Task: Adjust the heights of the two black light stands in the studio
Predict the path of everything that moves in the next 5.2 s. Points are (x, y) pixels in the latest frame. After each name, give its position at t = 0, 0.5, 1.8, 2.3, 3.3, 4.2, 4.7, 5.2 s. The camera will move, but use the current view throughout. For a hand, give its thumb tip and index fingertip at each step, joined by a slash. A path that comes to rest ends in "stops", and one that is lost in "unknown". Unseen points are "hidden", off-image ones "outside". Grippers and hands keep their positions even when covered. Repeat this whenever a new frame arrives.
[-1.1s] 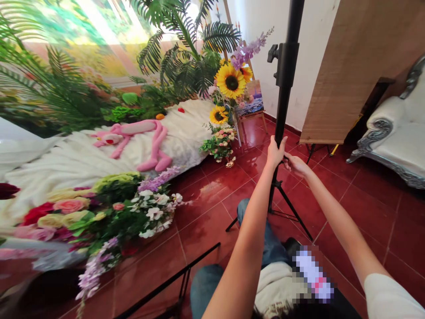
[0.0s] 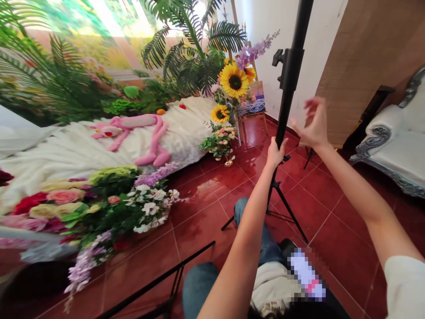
black light stand with studio lamp: (282, 129) (283, 137) (284, 135) (279, 136) (276, 137) hidden hidden hidden
left hand: (287, 140)/(282, 142) (284, 142)/(280, 144) (283, 146)/(279, 142) (285, 144)/(281, 145) (281, 140)/(281, 147) (237, 203)/(239, 200) outside unknown
right hand: (291, 121)/(301, 103) (275, 74)/(282, 62) (268, 127)/(269, 119) (282, 163)/(285, 151) (285, 152)/(284, 152) (284, 159)/(289, 155) (259, 158)/(258, 161) (67, 303)/(108, 279)

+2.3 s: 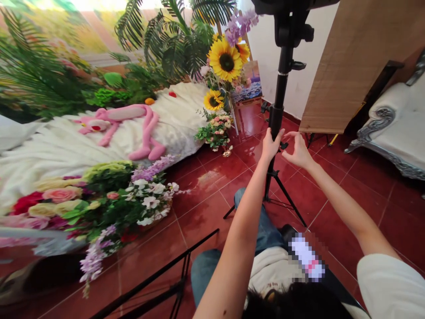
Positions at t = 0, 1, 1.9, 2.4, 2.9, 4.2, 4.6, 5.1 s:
left hand: (283, 130)/(279, 131) (278, 126)/(278, 134) (235, 195)/(237, 192) outside unknown
right hand: (280, 151)/(283, 138) (284, 139)/(282, 139) (283, 147)/(288, 142) (255, 147)/(254, 150) (60, 305)/(104, 277) unknown

